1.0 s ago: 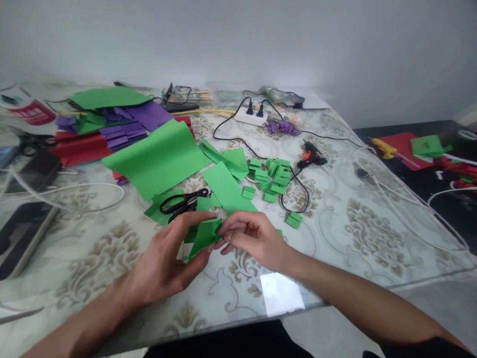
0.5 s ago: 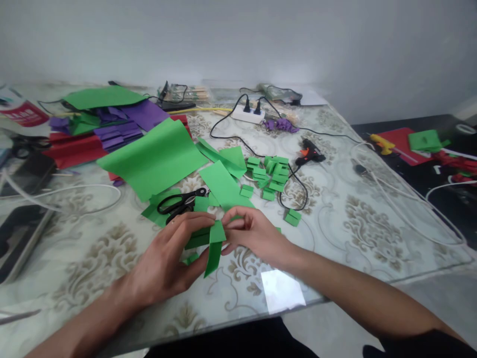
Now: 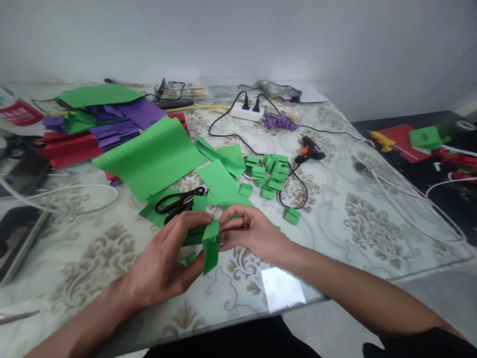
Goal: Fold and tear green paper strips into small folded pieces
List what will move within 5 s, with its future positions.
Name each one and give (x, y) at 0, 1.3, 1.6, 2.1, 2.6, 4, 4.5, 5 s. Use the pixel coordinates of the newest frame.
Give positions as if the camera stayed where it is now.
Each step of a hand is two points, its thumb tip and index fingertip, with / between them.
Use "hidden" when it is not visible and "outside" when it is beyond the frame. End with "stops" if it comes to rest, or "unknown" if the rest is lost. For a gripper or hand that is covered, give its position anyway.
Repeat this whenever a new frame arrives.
folded green paper strip: (209, 242) (185, 222) (189, 216) (209, 212) (213, 213) (223, 215) (222, 214) (217, 214)
left hand: (201, 248)/(210, 224) (203, 238)/(206, 221) (202, 239)/(206, 220) (204, 236)/(201, 226) (204, 236)/(205, 241) (202, 238)/(205, 239) (201, 236)/(205, 237) (202, 235)/(202, 235)
right hand: (215, 244)/(222, 224) (218, 241)/(210, 234) (213, 240)/(210, 237) (216, 238)/(217, 234) (208, 251)/(215, 238) (214, 251)/(217, 246) (213, 246)/(217, 243) (212, 242)/(215, 239)

